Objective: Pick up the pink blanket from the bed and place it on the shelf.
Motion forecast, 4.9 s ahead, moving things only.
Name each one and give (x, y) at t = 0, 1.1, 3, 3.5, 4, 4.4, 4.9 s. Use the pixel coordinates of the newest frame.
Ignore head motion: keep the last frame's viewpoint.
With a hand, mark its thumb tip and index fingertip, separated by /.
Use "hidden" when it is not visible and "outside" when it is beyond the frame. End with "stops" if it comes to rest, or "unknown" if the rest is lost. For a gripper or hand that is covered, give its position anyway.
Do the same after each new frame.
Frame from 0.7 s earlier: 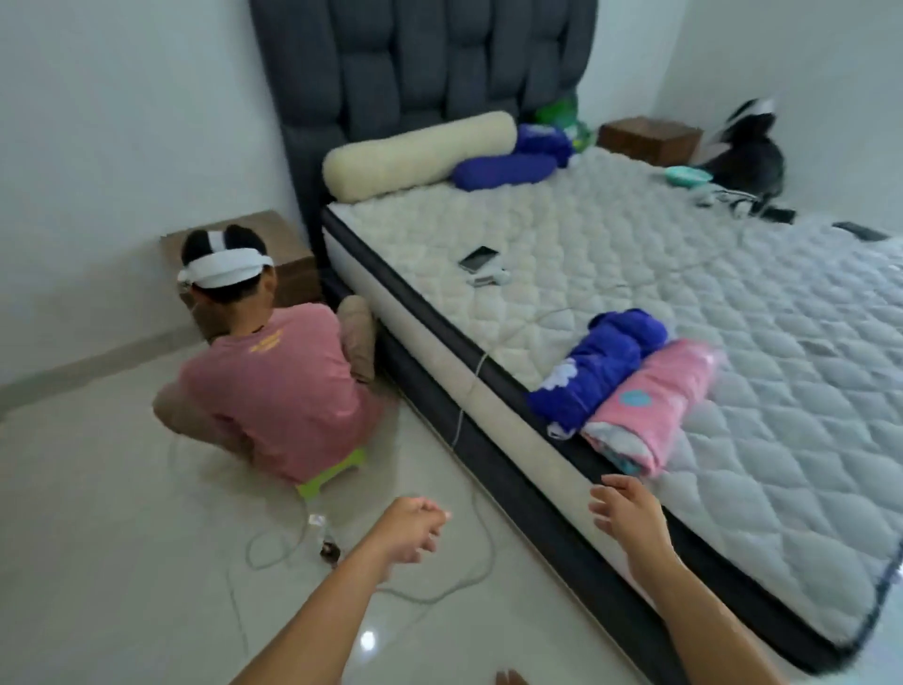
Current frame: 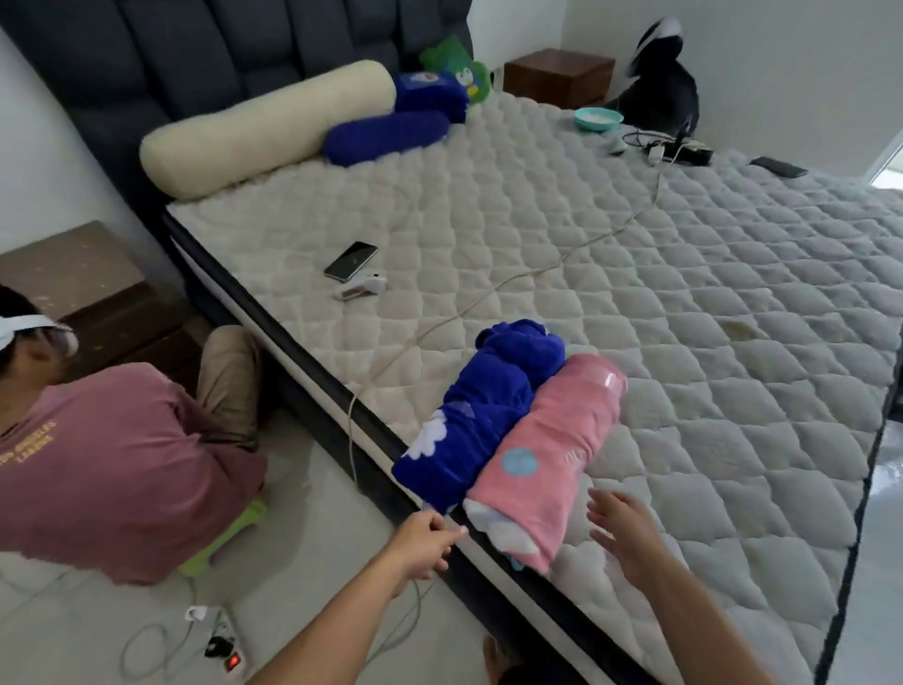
rolled pink blanket: (547, 455) (547, 436) hidden hidden hidden hidden hidden
left hand: (466, 523)/(455, 527) (511, 469)/(477, 462) unknown
right hand: (588, 493)/(588, 498) (562, 395)/(575, 421) unknown

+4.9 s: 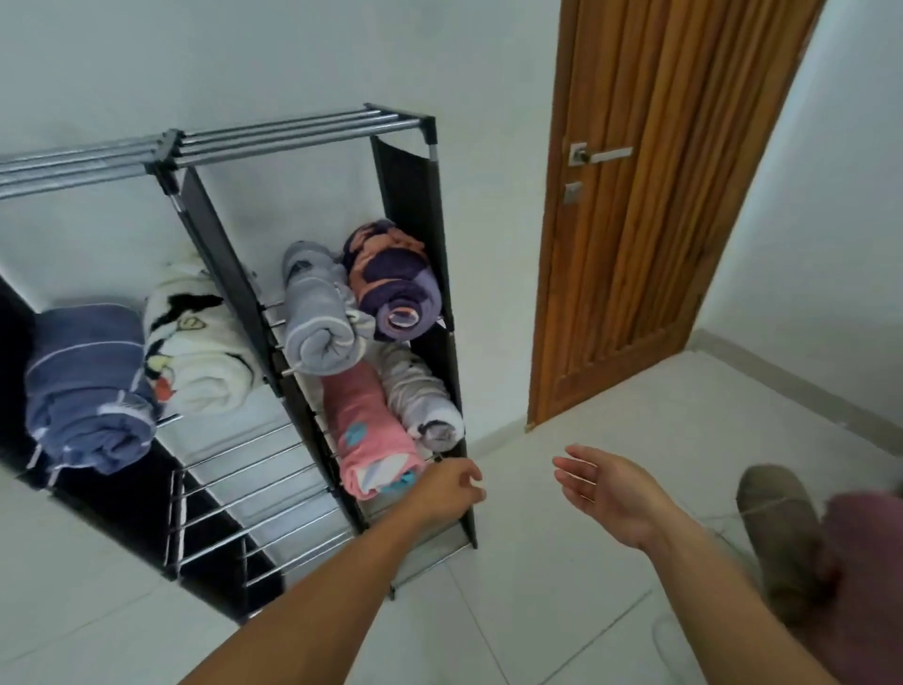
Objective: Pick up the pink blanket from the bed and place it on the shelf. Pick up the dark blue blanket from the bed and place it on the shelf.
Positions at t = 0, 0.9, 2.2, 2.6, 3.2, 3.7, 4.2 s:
rolled dark blue blanket: hidden hidden hidden outside (320, 599) (238, 524) (254, 482)
left hand: (484, 491)/(482, 482) outside unknown

